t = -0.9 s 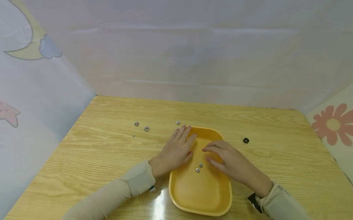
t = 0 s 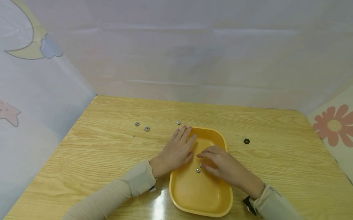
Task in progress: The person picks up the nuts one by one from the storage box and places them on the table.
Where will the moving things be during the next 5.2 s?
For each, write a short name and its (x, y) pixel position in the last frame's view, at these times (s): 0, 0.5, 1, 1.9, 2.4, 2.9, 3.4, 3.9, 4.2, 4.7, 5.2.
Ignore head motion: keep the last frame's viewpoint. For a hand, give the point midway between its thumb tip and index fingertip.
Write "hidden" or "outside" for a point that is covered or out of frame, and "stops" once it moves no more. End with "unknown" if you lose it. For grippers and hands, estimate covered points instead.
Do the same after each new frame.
small silver hex nut: (201, 166) (201, 166) (201, 166) (201, 166) (201, 165) (202, 165) (203, 163) (214, 153) (220, 150) (233, 148) (246, 148)
right hand: (204, 163) (202, 164) (203, 166) (205, 168) (204, 167) (205, 167) (205, 165) (217, 155) (224, 153) (236, 150) (249, 150)

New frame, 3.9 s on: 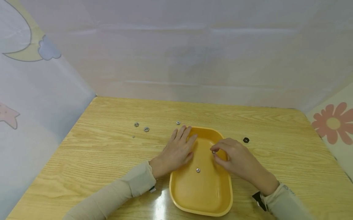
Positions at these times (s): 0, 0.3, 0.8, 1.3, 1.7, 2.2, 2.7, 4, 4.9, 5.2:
small silver hex nut: (213, 152) (220, 150) (233, 147) (246, 147) (254, 147) (258, 149) (260, 150) stops
right hand: (217, 155) (224, 152) (235, 150) (249, 149) (256, 148) (261, 150) (263, 151) (263, 153) (260, 152) (254, 151)

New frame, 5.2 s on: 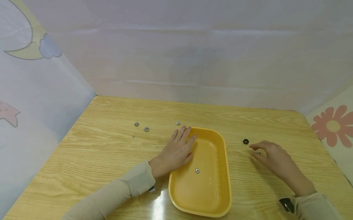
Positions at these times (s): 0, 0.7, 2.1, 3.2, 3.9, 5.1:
right hand: (254, 152) (239, 151) (211, 168) (201, 170) (201, 172) (203, 174)

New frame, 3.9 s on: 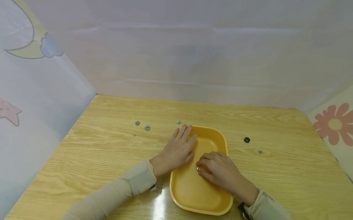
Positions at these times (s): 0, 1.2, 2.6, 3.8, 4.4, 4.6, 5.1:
small silver hex nut: (199, 169) (201, 170) (208, 160) (242, 140) (249, 138) (253, 136) (258, 135)
right hand: (202, 170) (204, 172) (211, 162) (245, 142) (253, 139) (256, 137) (261, 136)

